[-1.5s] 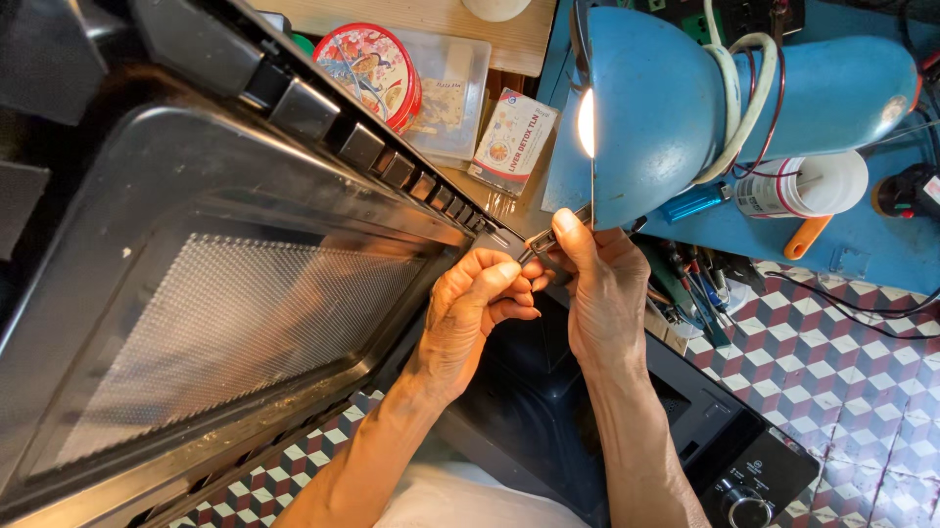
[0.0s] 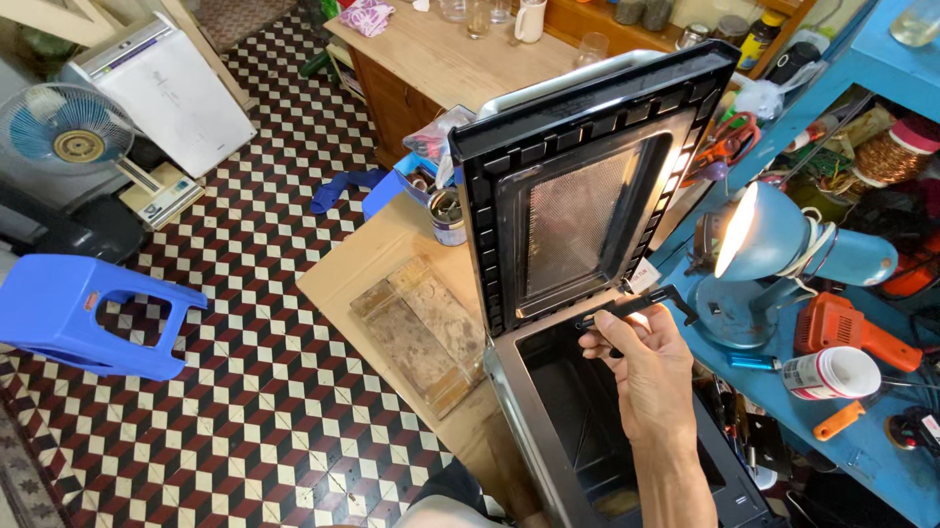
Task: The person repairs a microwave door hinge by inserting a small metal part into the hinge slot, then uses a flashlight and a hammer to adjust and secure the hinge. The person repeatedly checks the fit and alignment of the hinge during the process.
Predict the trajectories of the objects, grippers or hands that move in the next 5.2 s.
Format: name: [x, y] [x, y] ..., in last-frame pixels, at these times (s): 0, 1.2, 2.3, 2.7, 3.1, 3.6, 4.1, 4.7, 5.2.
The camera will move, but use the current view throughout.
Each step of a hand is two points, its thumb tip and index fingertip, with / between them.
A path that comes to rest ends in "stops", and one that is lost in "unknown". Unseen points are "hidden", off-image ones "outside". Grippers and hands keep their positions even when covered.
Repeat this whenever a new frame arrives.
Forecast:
black plastic door latch with two hooks: [634, 305] [655, 354] [678, 363] [641, 381] [617, 395] [614, 401] [618, 409] stops
left hand: outside [616, 355]/[624, 338] [632, 344]/[637, 347] [591, 357]/[596, 371] [572, 374]/[575, 392] [573, 380]/[574, 398] [569, 386]/[573, 402] [569, 394]/[571, 409] [568, 396]/[570, 402]
right hand: [607, 317]/[617, 306] [672, 351]/[652, 341] [706, 360]/[695, 365] [669, 378]/[655, 381] [642, 389]/[631, 397] [641, 396]/[627, 402] [643, 404]/[634, 412] [643, 410]/[632, 417] [636, 407]/[627, 408]

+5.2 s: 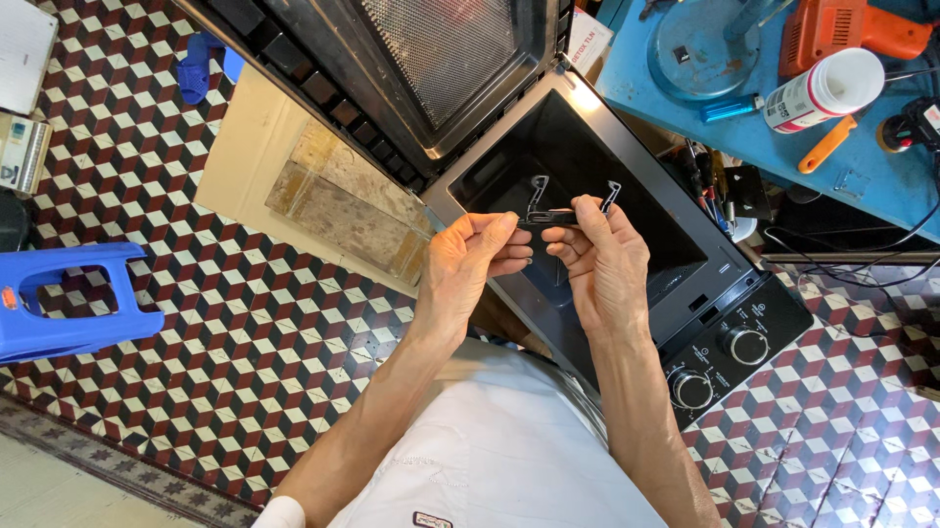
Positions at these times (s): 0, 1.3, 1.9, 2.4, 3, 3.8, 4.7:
black plastic door latch with two hooks: [567, 213] [568, 195] [567, 195] [563, 200] [561, 198] [543, 249] [567, 219]
left hand: [504, 219]/[512, 224] [510, 220]/[516, 210] [511, 224]/[528, 220] [511, 230]/[524, 228] [511, 230]/[519, 226] [516, 226]/[523, 226] [509, 237]/[511, 222]
right hand: [588, 202]/[579, 206] [566, 202]/[560, 193] [565, 200]/[558, 203] [561, 204]/[556, 205] [555, 206]/[551, 203] [525, 236]/[536, 225] [570, 225]/[570, 231]

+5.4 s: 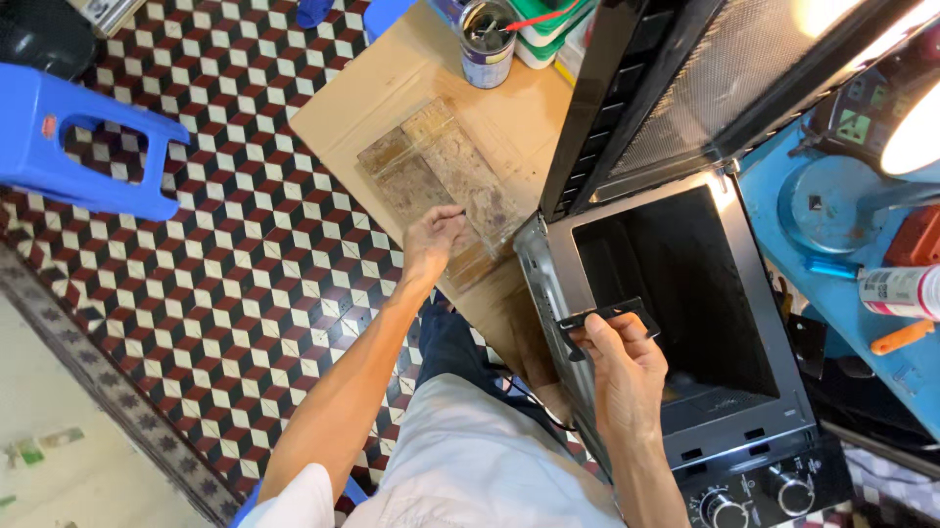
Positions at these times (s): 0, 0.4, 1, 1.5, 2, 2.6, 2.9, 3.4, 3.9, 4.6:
black plastic door latch with two hooks: [602, 314] [756, 447] [777, 490] [806, 473] [777, 245] [883, 112] outside outside outside outside
black microwave door with mesh window: [705, 81] [705, 81] [705, 81] [705, 81] [705, 81] [797, 5] [814, 13] [806, 11] outside outside
left hand: [472, 204]/[472, 196] [568, 330]/[583, 319] [624, 306]/[625, 303] [698, 267]/[693, 263] [675, 1]/outside outside outside outside outside outside
right hand: [595, 321]/[592, 321] [740, 441]/[742, 450] [763, 494]/[756, 481] [801, 483]/[791, 474] [777, 263]/[739, 248] [830, 143]/[798, 123] outside outside outside outside

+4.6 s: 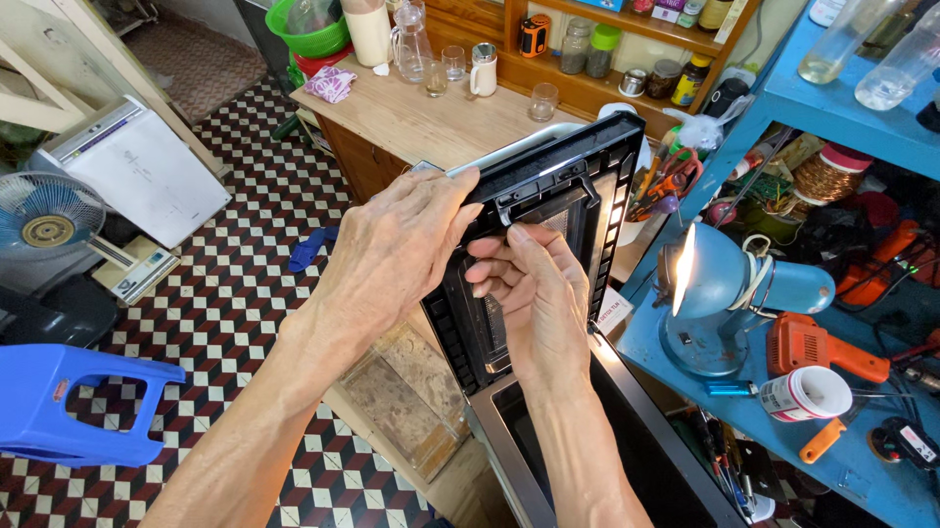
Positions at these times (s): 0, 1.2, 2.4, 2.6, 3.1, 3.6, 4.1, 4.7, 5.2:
black plastic door latch with two hooks: [543, 188] [541, 199] [542, 203] [548, 196] [552, 181] [552, 188] [569, 181] [573, 186] [540, 197]
black microwave door with mesh window: [521, 257] [525, 276] stops
left hand: [471, 212]/[468, 172] [529, 200]/[488, 183] [543, 204]/[490, 185] [544, 200]/[491, 185] [540, 188]/[485, 189] [542, 191]/[488, 193] [566, 185]/[549, 163] [553, 182]/[547, 164] [470, 227]/[484, 185]
right hand: [522, 234]/[510, 233] [597, 199]/[575, 214] [591, 192]/[576, 219] [593, 189]/[584, 218] [590, 169]/[594, 203] [597, 176]/[592, 211] [595, 165]/[585, 206] [593, 178]/[580, 211] [596, 170]/[575, 202]

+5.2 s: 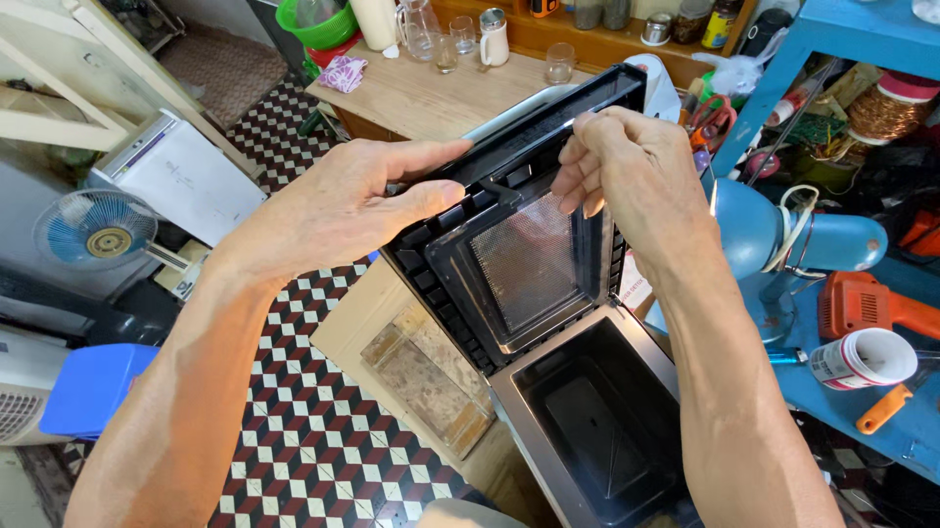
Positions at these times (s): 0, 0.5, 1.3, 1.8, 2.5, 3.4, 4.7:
black plastic door latch with two hooks: [526, 158] [520, 156] [549, 139] [542, 138] [529, 146] stops
left hand: [444, 197]/[464, 152] [460, 188]/[470, 136] [465, 175]/[466, 149] [458, 180]/[470, 135] [465, 188]/[469, 134] [473, 178]/[474, 128] [468, 186]/[468, 133]
right hand: [584, 121]/[566, 160] [577, 123]/[559, 162] [601, 98]/[583, 134] [600, 106]/[581, 138] [585, 111]/[564, 140] [591, 106]/[566, 137] [598, 124]/[571, 150]

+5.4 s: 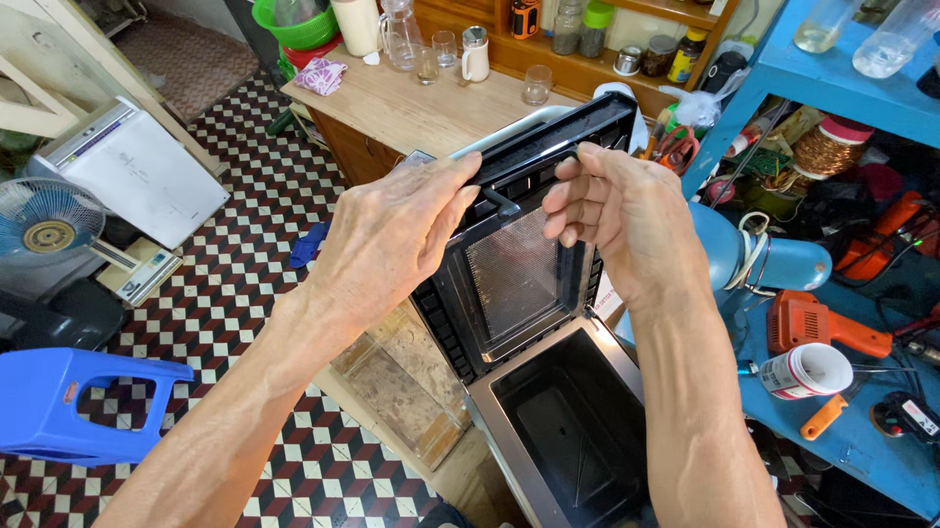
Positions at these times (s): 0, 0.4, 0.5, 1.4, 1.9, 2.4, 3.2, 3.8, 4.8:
black plastic door latch with two hooks: [529, 170] [530, 171] [531, 170] [545, 181] [528, 186] [525, 188] [512, 195] [506, 211] [521, 218]
black microwave door with mesh window: [514, 261] [513, 263] [519, 264] [538, 269] [534, 270] [530, 266] [525, 272] [500, 272] [502, 296]
left hand: [470, 196]/[470, 157] [468, 201]/[468, 163] [466, 202]/[467, 165] [530, 180]/[532, 155] [516, 191]/[516, 151] [517, 191]/[529, 155] [506, 193]/[516, 164] [419, 252]/[435, 163] [447, 285]/[443, 236]
right hand: [592, 151]/[566, 174] [586, 143]/[566, 171] [584, 140]/[562, 177] [547, 335]/[518, 351] [473, 415]/[470, 416] [552, 335]/[535, 340] [460, 342]/[449, 342] [480, 241]/[511, 212] [627, 455]/[641, 439]

